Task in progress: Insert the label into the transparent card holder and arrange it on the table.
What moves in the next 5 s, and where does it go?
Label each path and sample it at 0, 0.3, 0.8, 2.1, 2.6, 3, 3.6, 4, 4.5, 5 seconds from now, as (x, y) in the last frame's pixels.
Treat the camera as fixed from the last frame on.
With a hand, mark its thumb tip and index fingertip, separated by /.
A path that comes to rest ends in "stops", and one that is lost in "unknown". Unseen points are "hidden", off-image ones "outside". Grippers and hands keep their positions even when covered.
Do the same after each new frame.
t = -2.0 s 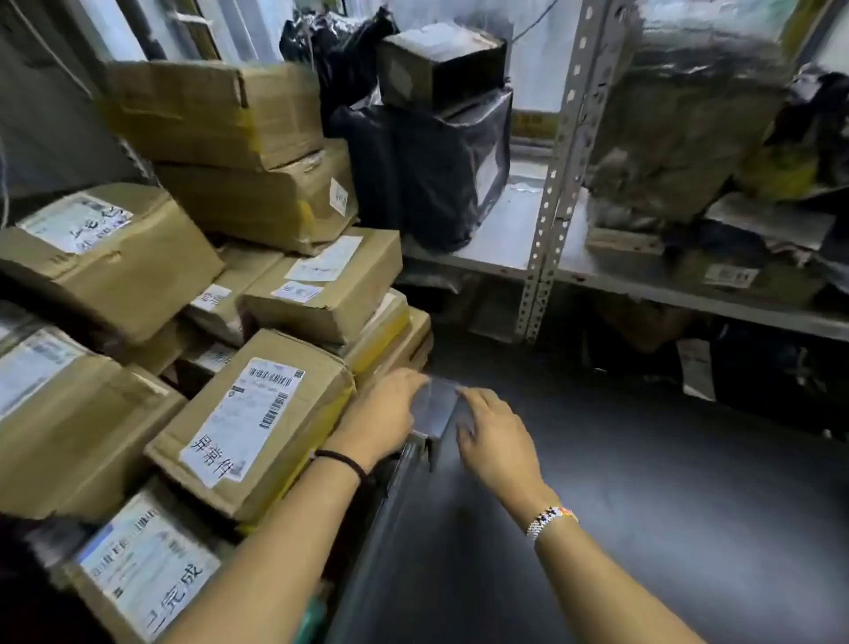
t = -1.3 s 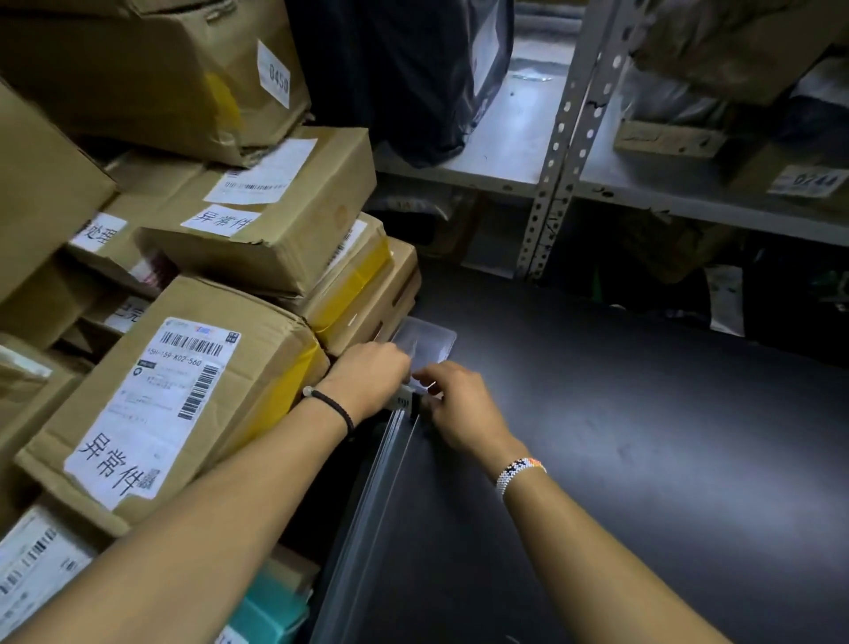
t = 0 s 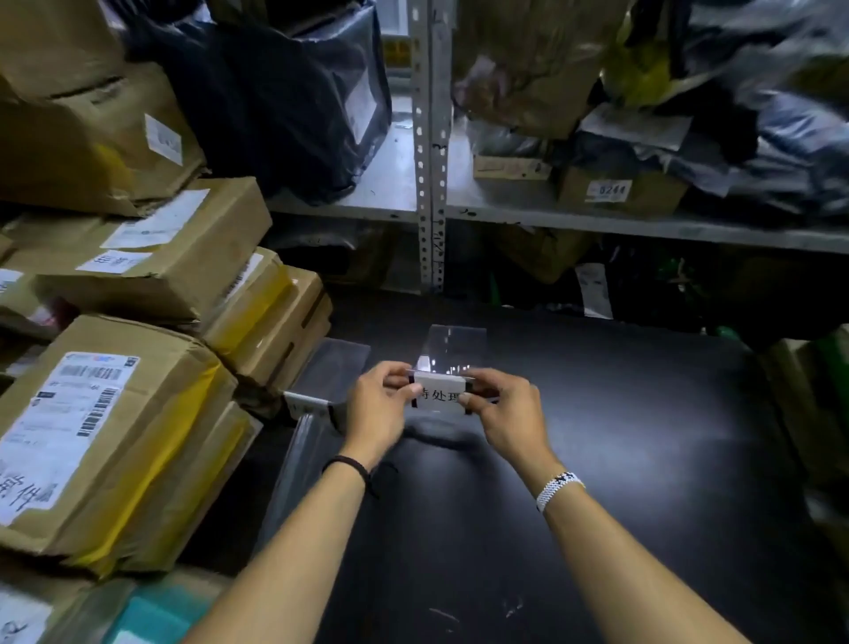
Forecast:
clear card holder labeled 待处理: (446, 372) (430, 382) stops
clear card holder labeled 处理中: (322, 382) (322, 382) (322, 382) (339, 373) (338, 375) (340, 348) (490, 357) (528, 398) (525, 391) (525, 390)
left hand: (418, 388)/(413, 373) (406, 395)/(405, 381) (398, 385)/(395, 373) (311, 399)/(321, 391) (305, 394)/(312, 397) (303, 367)/(317, 363) (466, 376)/(465, 343) (511, 412)/(523, 392) (508, 408)/(515, 389) (505, 408)/(502, 381)
right hand: (462, 401)/(460, 379) (446, 407)/(442, 388) (439, 399)/(440, 379) (320, 403)/(318, 391) (323, 403)/(324, 401) (321, 379)/(317, 374) (515, 381)/(516, 360) (557, 431)/(551, 412) (556, 417)/(550, 397) (544, 417)/(549, 384)

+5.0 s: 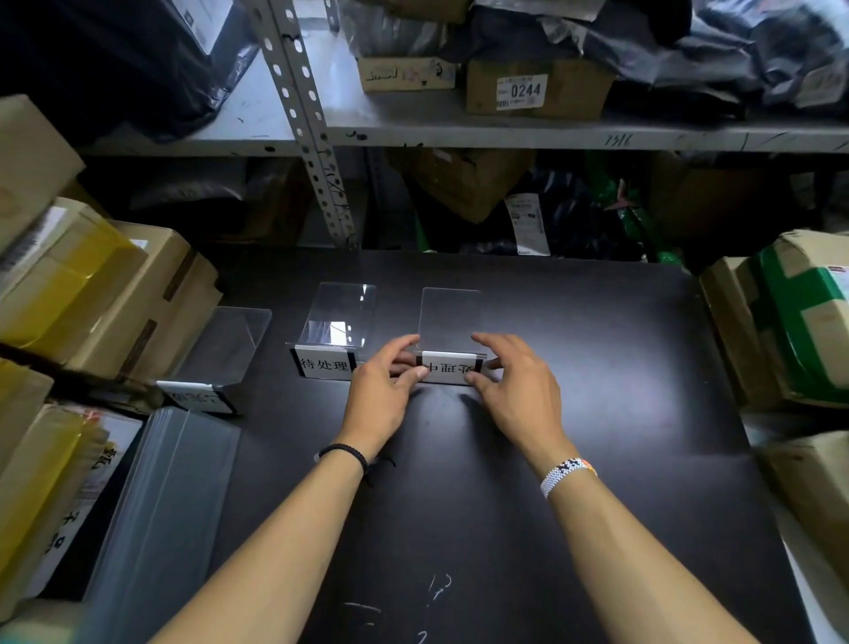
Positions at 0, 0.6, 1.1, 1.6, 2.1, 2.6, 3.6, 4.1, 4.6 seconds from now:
clear card holder labeled 已完成: (212, 365) (217, 356) (223, 353) (328, 312) (554, 348) (547, 352) (569, 354) stops
clear card holder labeled 异常件: hidden hidden hidden (213, 364) (213, 364) (213, 364) (213, 364) (228, 359) (244, 354)
left hand: (423, 369)/(419, 338) (162, 393)/(189, 352) (174, 369)/(180, 370) (292, 342)/(288, 312) (548, 362)/(553, 349) (542, 366)/(544, 356) (563, 372)/(562, 343) (251, 353)/(247, 311) (171, 382)/(182, 374)
right hand: (467, 374)/(471, 336) (197, 394)/(191, 365) (208, 383)/(190, 374) (345, 349)/(334, 317) (587, 376)/(581, 352) (584, 377)/(577, 356) (588, 378)/(596, 339) (305, 363)/(294, 319) (198, 386)/(201, 368)

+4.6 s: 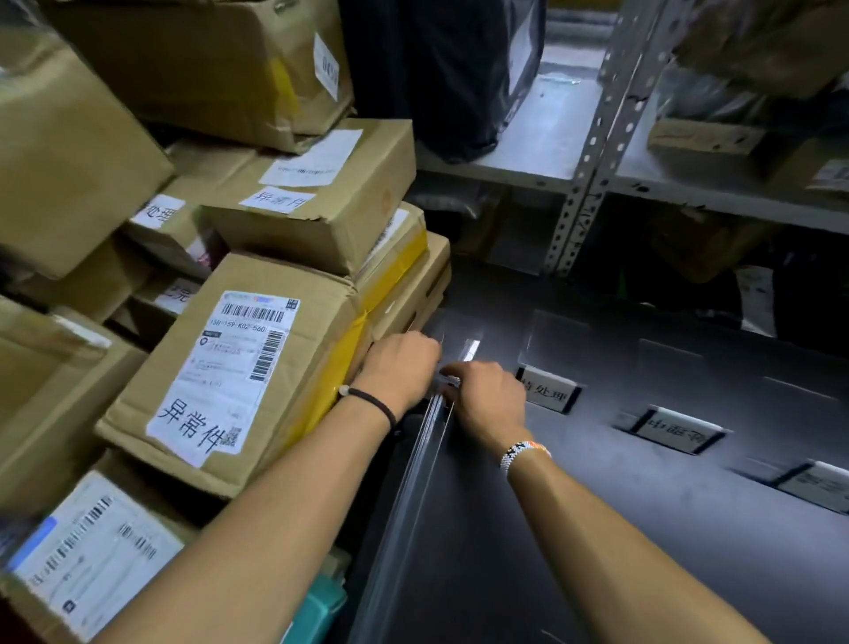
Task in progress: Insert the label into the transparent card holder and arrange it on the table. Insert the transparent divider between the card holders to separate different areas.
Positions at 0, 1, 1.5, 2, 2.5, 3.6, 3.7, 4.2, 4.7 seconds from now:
clear card holder labeled 异常件: (451, 356) outside outside outside outside outside outside outside outside
left hand: (428, 371)/(432, 365) outside outside outside outside outside outside outside (628, 513)/(606, 453)
right hand: (441, 379)/(440, 363) outside outside outside outside outside outside outside (683, 516)/(697, 449)

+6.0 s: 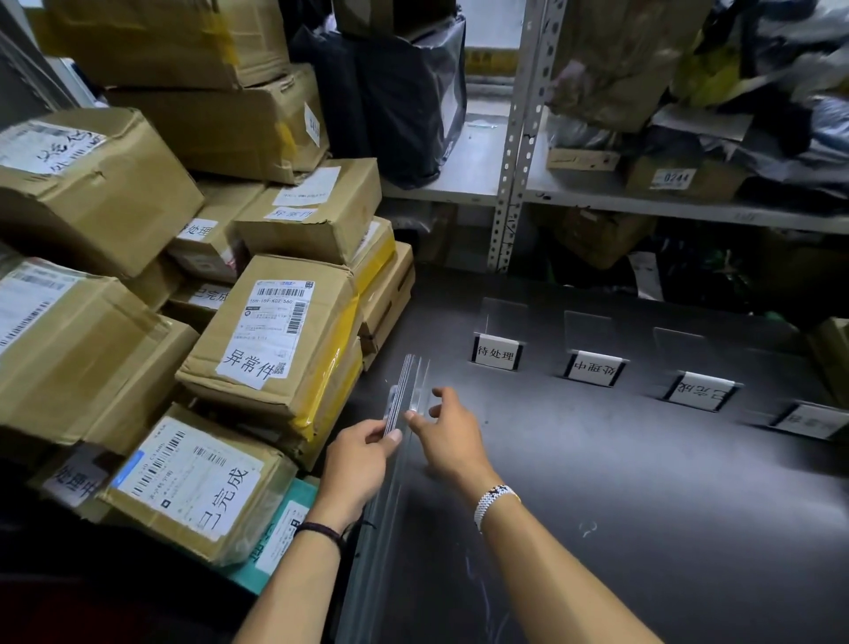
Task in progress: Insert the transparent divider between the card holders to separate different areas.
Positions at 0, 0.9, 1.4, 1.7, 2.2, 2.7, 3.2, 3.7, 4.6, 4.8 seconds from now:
long transparent divider: (393, 485) (402, 492) (531, 502) (543, 491) (540, 480) (541, 451) (540, 442) (540, 446) (536, 460) (534, 460)
long transparent divider: hidden hidden (375, 474) (375, 474) (375, 474) (375, 474) (375, 474) (375, 474) (406, 474) (407, 474)
left hand: (394, 428)/(388, 420) (382, 446)/(376, 444) (441, 457)/(424, 420) (595, 506)/(581, 471) (587, 526)/(562, 521) (573, 491)/(557, 493) (574, 471)/(566, 464) (587, 462)/(563, 456) (423, 438)/(411, 423) (421, 437)/(415, 395)
right hand: (408, 406)/(434, 387) (422, 431)/(427, 422) (561, 438)/(556, 445) (582, 425)/(572, 425) (576, 401)/(571, 409) (575, 386)/(569, 380) (570, 378)/(563, 371) stops

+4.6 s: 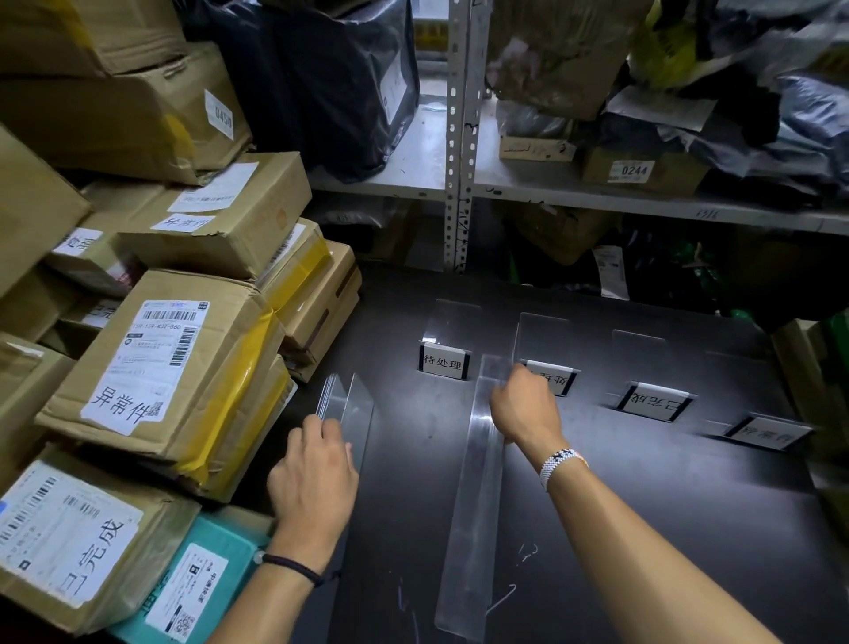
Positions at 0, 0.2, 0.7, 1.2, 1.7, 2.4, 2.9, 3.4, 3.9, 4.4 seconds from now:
left hand: (347, 465)/(332, 450) (345, 465)/(336, 421) (507, 491)/(493, 444) (503, 529)/(490, 513) (500, 497)/(481, 542) (499, 537)/(484, 548) (487, 538)/(477, 544) (489, 528)/(478, 530) (507, 508)/(476, 519) (317, 477)/(293, 451)
right hand: (514, 395)/(506, 391) (514, 395)/(507, 390) (515, 393)/(509, 390) (509, 395)/(508, 389) (509, 398)/(506, 391) (512, 403)/(509, 395) (507, 399)/(507, 389) (499, 389)/(502, 383) (488, 375)/(502, 381) (331, 441)/(361, 388)

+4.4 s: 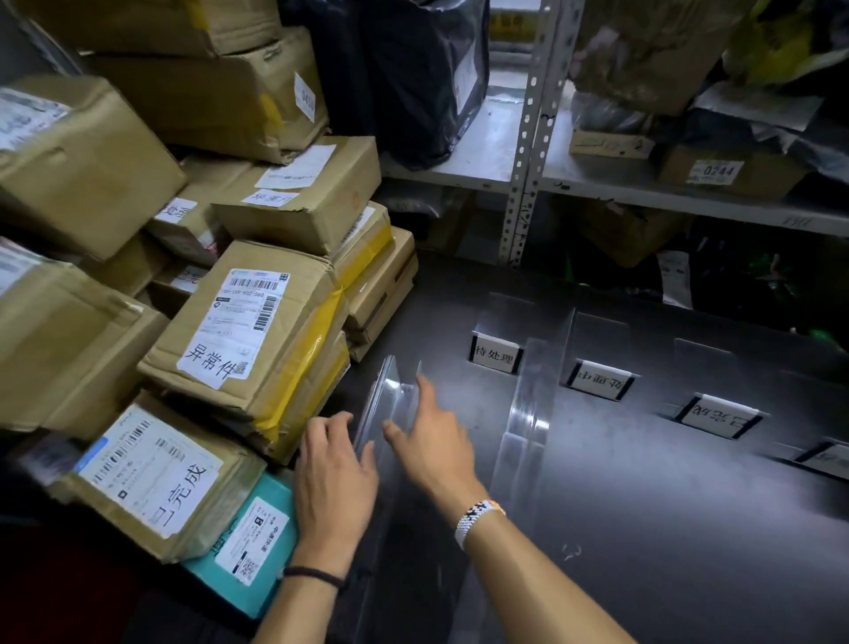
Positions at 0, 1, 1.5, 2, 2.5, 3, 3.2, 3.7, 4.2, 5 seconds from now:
long transparent divider: (385, 485) (374, 494) (370, 477) (440, 416) (639, 371) (702, 488) (670, 499) (647, 493) (643, 505) (638, 513)
left hand: (372, 452)/(351, 424) (347, 424)/(338, 412) (351, 446)/(368, 391) (394, 427)/(395, 402) (669, 448)/(670, 429) (755, 579)/(767, 595) (724, 575)/(720, 593) (702, 567)/(703, 571) (701, 584)/(698, 595) (700, 580)/(693, 605)
right hand: (388, 418)/(419, 371) (374, 411)/(395, 401) (381, 403)/(393, 402) (485, 329)/(500, 303) (737, 250)/(750, 200) (776, 410)/(817, 323) (722, 422)/(745, 351) (692, 427)/(713, 364) (692, 427)/(710, 372) (686, 478)/(671, 449)

